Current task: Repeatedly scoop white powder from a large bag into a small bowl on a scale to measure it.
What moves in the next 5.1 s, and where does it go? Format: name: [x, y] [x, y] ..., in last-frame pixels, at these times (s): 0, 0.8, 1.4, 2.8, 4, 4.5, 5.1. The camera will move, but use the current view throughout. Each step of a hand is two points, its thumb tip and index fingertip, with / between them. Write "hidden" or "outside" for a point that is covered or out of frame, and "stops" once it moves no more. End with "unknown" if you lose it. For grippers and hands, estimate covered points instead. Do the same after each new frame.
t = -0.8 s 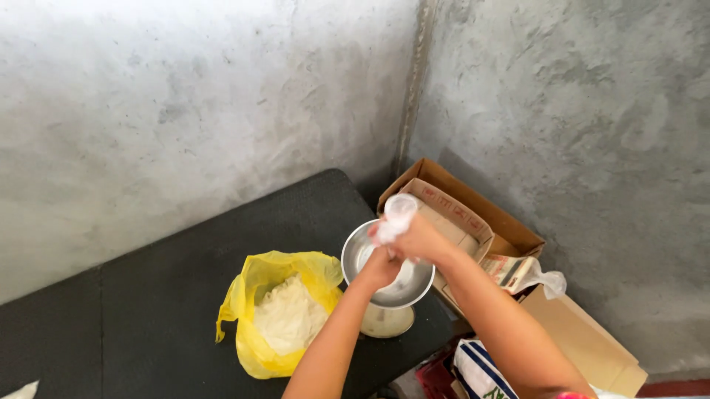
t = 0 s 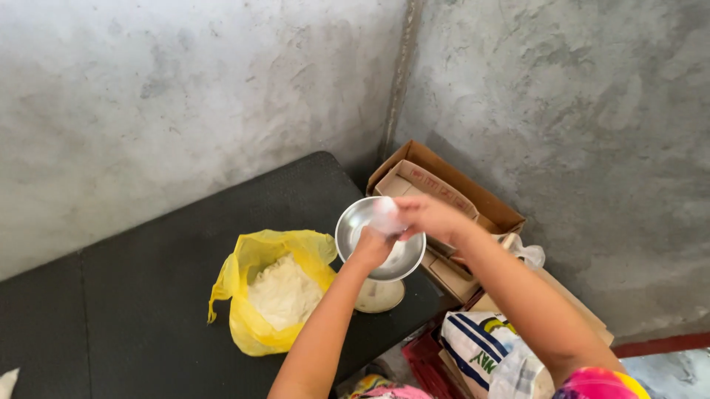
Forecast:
small clear plastic bag of white powder: [383, 233] [389, 249] [385, 257] [433, 232] [383, 259] stops
left hand: [393, 234]/[395, 229] [401, 235]/[389, 247] [393, 243]/[390, 240] [414, 239]/[422, 236] [380, 235]/[383, 235] stops
right hand: [396, 208]/[385, 213] [414, 243]/[379, 223] [412, 249]/[411, 251] [375, 288]/[371, 289] [385, 243]/[386, 238] [386, 239]/[389, 242] [385, 239]/[387, 235]

